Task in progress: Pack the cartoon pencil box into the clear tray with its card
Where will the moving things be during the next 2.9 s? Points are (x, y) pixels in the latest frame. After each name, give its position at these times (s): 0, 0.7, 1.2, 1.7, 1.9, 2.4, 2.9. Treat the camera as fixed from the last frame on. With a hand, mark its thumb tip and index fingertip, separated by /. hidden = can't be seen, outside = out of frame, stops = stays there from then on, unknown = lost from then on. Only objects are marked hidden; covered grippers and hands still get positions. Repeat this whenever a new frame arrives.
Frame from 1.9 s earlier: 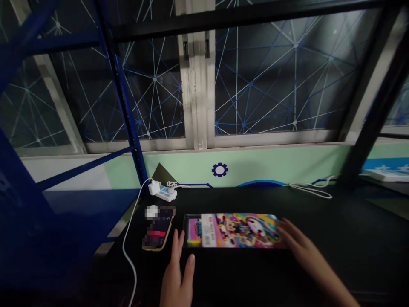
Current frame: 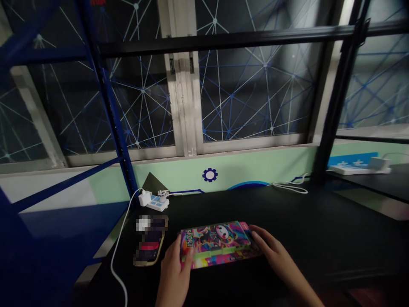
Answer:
green cartoon pencil box: (217, 241) (215, 243) (213, 238) (216, 246) (220, 254) (210, 250) (200, 247)
clear plastic tray: (217, 244) (215, 246) (213, 238) (216, 248) (213, 248) (204, 248) (197, 248)
colorful cartoon backing card: (220, 258) (216, 263) (215, 238) (220, 235) (222, 239) (217, 242) (249, 232)
left hand: (187, 251)/(180, 236) (192, 253)/(178, 236) (186, 251)/(177, 235) (174, 255)/(169, 247) (174, 252)/(170, 245) (176, 249)/(172, 239) (176, 250)/(178, 245)
right hand: (251, 236)/(246, 228) (240, 238)/(241, 236) (241, 242)/(242, 228) (250, 244)/(247, 239) (259, 237)/(252, 240) (243, 248)/(245, 232) (238, 260)/(228, 243)

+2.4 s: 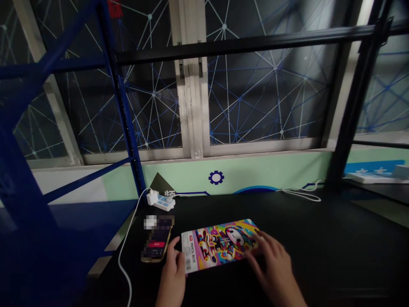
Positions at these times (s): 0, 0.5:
green cartoon pencil box: (215, 252) (206, 247)
colorful cartoon backing card: (223, 244) (256, 237)
left hand: (182, 247)/(179, 238) (182, 249)/(184, 244)
right hand: (249, 253)/(251, 236) (244, 265)/(234, 247)

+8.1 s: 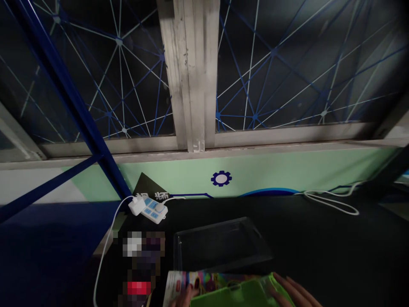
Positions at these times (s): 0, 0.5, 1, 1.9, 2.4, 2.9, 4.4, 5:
colorful cartoon backing card: (208, 281) (208, 281) (208, 281) hidden hidden (329, 262) (328, 259) (318, 258)

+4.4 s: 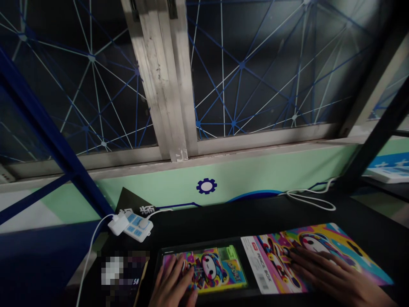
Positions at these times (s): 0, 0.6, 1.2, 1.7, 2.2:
colorful cartoon backing card: (312, 258) (302, 260) (303, 270) (309, 269) (319, 274)
right hand: (322, 300)/(295, 267) (302, 300)/(277, 267) outside/(253, 280) outside/(263, 282) outside/(271, 277)

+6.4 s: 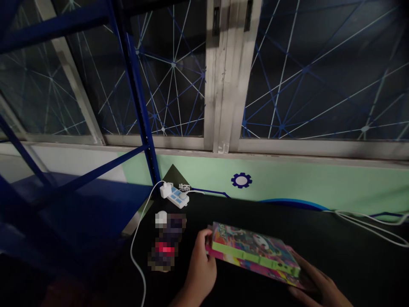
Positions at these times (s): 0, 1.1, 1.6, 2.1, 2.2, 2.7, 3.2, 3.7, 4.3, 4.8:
green cartoon pencil box: (254, 251) (248, 249) (249, 247) (248, 251) (250, 250) (242, 250) (248, 245) (246, 259) (245, 260) hidden
clear plastic tray: (254, 253) (248, 251) (250, 250) (248, 254) (250, 254) (242, 252) (248, 246) (246, 262) hidden hidden
colorful cartoon backing card: (251, 267) (248, 262) (251, 269) (246, 271) (250, 270) (241, 267) (250, 233) (249, 246) (246, 245) (243, 248)
left hand: (211, 254)/(213, 236) (218, 216)/(213, 215) (218, 200)/(214, 197) (219, 231)/(211, 223) (218, 237)/(212, 230) (211, 242)/(209, 229) (210, 249)/(208, 241) (194, 233)/(199, 233) (199, 235)/(198, 229) (196, 233)/(197, 229)

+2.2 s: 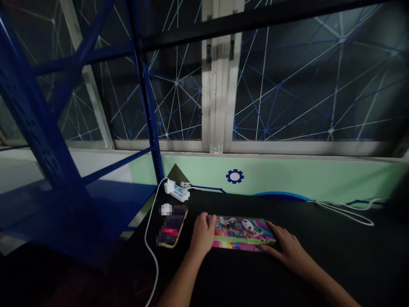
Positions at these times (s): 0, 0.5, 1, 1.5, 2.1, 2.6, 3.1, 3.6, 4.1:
green cartoon pencil box: (242, 230) (234, 228) (237, 219) (237, 233) (236, 236) hidden hidden hidden hidden
clear plastic tray: (242, 233) (234, 230) (237, 220) (236, 234) hidden hidden hidden hidden hidden
colorful cartoon backing card: (242, 246) (233, 242) (239, 210) (239, 223) (237, 224) (235, 226) (238, 224) (235, 226) (238, 227)
left hand: (214, 219)/(210, 215) (209, 221)/(207, 214) (207, 222)/(206, 219) (195, 214)/(199, 216) (198, 217)/(198, 214) (196, 216)/(197, 215) (215, 203)/(211, 219) (219, 204)/(211, 224) (212, 214)/(211, 221)
right hand: (262, 244)/(264, 221) (256, 236)/(257, 221) (267, 227)/(272, 220) (273, 228)/(278, 228) (271, 227)/(276, 223) (269, 230)/(270, 228) (271, 225)/(273, 228) (270, 232)/(273, 230) (273, 235)/(272, 231)

